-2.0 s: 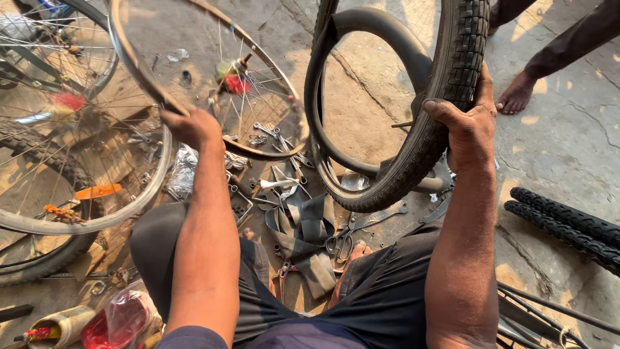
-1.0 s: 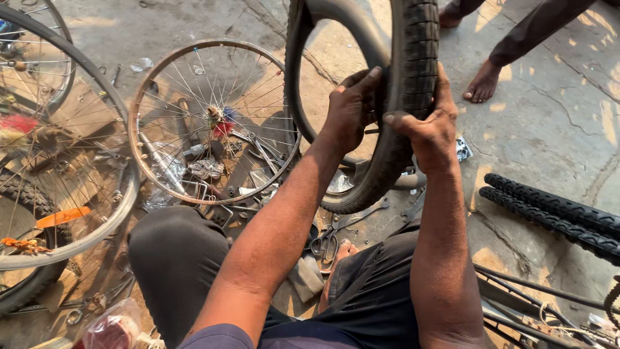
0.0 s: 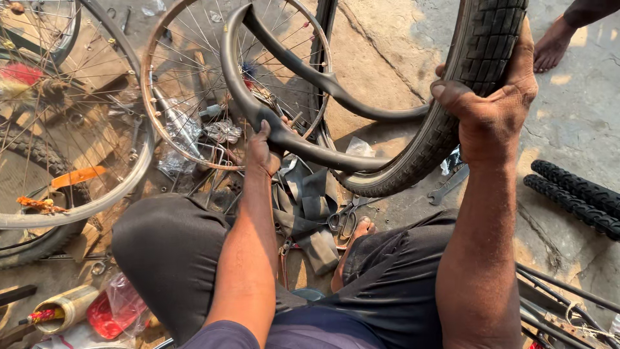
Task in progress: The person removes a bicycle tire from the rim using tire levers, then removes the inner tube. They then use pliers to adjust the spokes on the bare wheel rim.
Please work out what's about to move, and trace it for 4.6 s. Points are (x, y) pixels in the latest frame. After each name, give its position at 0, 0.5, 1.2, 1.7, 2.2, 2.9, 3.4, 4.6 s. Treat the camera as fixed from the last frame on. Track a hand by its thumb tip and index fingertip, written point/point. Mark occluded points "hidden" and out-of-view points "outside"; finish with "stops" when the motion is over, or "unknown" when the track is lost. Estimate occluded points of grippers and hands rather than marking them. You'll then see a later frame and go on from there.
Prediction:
black treaded bicycle tire: (446, 111) (442, 105) (444, 109) (463, 108) (462, 93) (452, 85) (447, 89) (416, 76)
black rubber inner tube: (286, 121) (282, 124) (295, 124) (333, 94) (287, 79) (227, 60) (227, 63) (304, 81)
left hand: (263, 112)/(277, 113) (265, 128)/(285, 124) (347, 150)/(333, 140) (332, 82)/(325, 70) unknown
right hand: (444, 89)/(500, 18) (439, 94)/(493, 23) (432, 92)/(489, 20) (463, 78)/(514, 9) (454, 74)/(504, 4) (448, 69)/outside (441, 73)/outside (406, 60)/outside

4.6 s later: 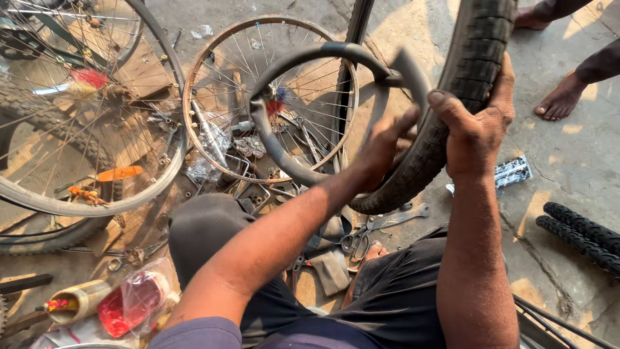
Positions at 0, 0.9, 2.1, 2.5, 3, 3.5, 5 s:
black treaded bicycle tire: (446, 111) (468, 121) (352, 98) (329, 101) (335, 90) (324, 56) (308, 105)
black rubber inner tube: (339, 107) (341, 122) (353, 128) (338, 131) (328, 113) (325, 106) (328, 115)
left hand: (412, 110)/(420, 120) (435, 209)/(418, 166) (363, 140)/(351, 128) (338, 139)/(331, 123) (349, 130)/(337, 114) (341, 99)/(333, 90) (266, 153)/(273, 154)
right hand: (438, 96)/(483, 49) (477, 97)/(531, 57) (402, 168)/(419, 126) (363, 162)/(362, 146) (342, 174)/(344, 165) (351, 163)/(348, 148) (359, 179)/(363, 165)

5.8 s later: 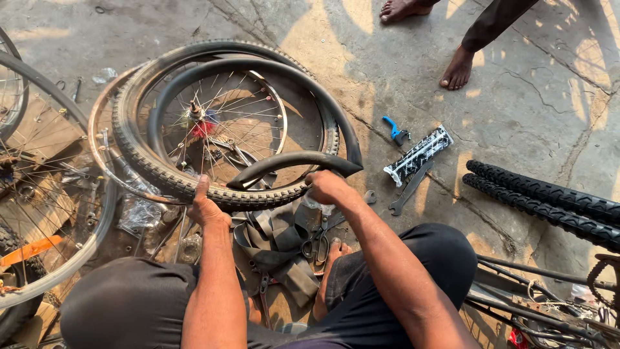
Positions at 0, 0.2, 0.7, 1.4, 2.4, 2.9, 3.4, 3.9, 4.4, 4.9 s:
black treaded bicycle tire: (225, 126) (225, 127) (212, 110) outside hidden outside outside outside outside outside
black rubber inner tube: (257, 131) (257, 132) (262, 118) (295, 24) hidden outside outside outside outside outside
left hand: (203, 173)/(201, 176) (204, 175)/(202, 177) (201, 137)/(173, 132) unknown
right hand: (312, 192)/(303, 182) (341, 163)/(336, 152) (365, 131)/(373, 130) (374, 121)/(369, 117) (266, 146)/(270, 142) (273, 167)/(277, 159) (246, 168)/(248, 157) (254, 171)/(254, 165) (246, 164)/(247, 159) (246, 140)/(244, 134)

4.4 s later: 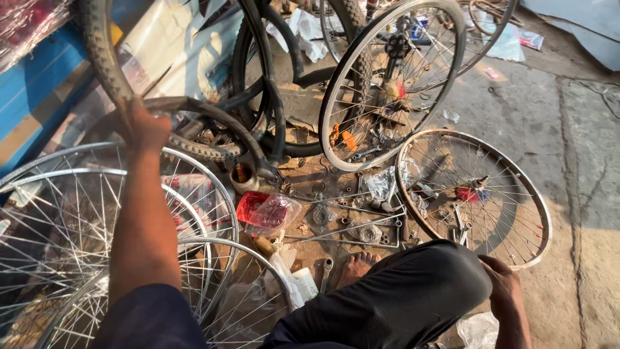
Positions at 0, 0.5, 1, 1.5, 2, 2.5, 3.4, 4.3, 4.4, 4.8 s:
black treaded bicycle tire: (160, 82) (334, 154) stops
black rubber inner tube: (218, 111) (357, 169) stops
rusty spoked wheel rim with colorful hub brush: (473, 197) (473, 197) (473, 197) (476, 197) (534, 219) (534, 253) (535, 274) (522, 262) (544, 258) (569, 287)
left hand: (164, 105)/(130, 82) (301, 100)/(294, 83) (548, 193)/(542, 174) (433, 198)/(426, 209) (516, 213)/(532, 231) (548, 323)/(558, 330) outside (477, 252)/(465, 248) (494, 248)/(480, 239) (609, 307)/(601, 290)
right hand: (480, 259)/(479, 256) (529, 258)/(525, 251) (576, 348)/(590, 344) (562, 342)/(574, 335) (567, 347)/(579, 342) outside outside outside/(610, 342) outside/(611, 344) (541, 334)/(593, 324)

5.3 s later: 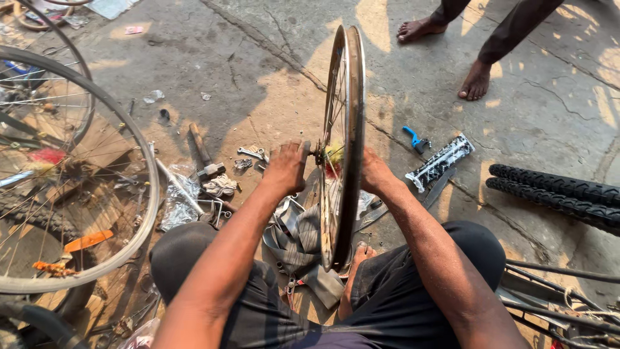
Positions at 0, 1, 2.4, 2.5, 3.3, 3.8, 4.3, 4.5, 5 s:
rusty spoked wheel rim with colorful hub brush: (339, 155) (330, 159) (325, 163) (326, 163) (332, 151) (330, 153) (326, 149) (328, 151) (337, 148)
left hand: (303, 179)/(305, 138) (306, 141)/(301, 151) (302, 145)/(293, 157) (302, 145)/(294, 156) (298, 146)/(307, 146) (295, 144)/(298, 151) (310, 143)/(301, 135) (303, 134)/(304, 146) (302, 137)/(297, 136)
right hand: (336, 173)/(338, 147) (330, 141)/(332, 149) (329, 140)/(338, 160) (330, 139)/(337, 159) (339, 130)/(335, 143) (344, 144)/(341, 154) (337, 144)/(335, 153) (342, 145)/(338, 155) (342, 138)/(341, 152)

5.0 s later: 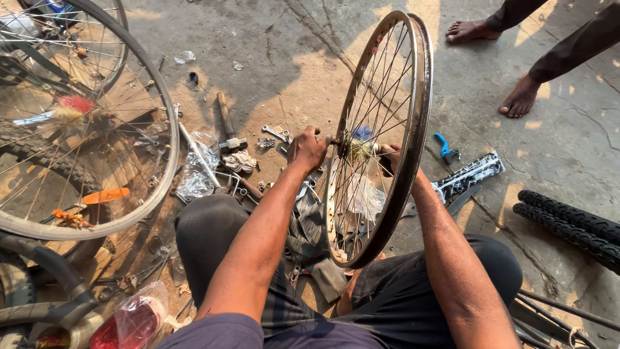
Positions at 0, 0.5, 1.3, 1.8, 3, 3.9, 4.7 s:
rusty spoked wheel rim with colorful hub brush: (370, 145) (370, 145) (390, 141) (355, 113) (362, 126) (371, 130) (366, 122)
left hand: (337, 127)/(330, 125) (353, 143)/(353, 140) (329, 154)/(330, 155) (361, 100)/(351, 71) (352, 102)/(327, 83) (379, 108)/(359, 78) (373, 93)/(350, 69)
right hand: (377, 136)/(374, 150) (380, 138)/(379, 147) (436, 115)/(464, 53) (417, 81)/(441, 57) (381, 163)/(380, 158) (362, 159)/(358, 158) (369, 159)/(367, 156)

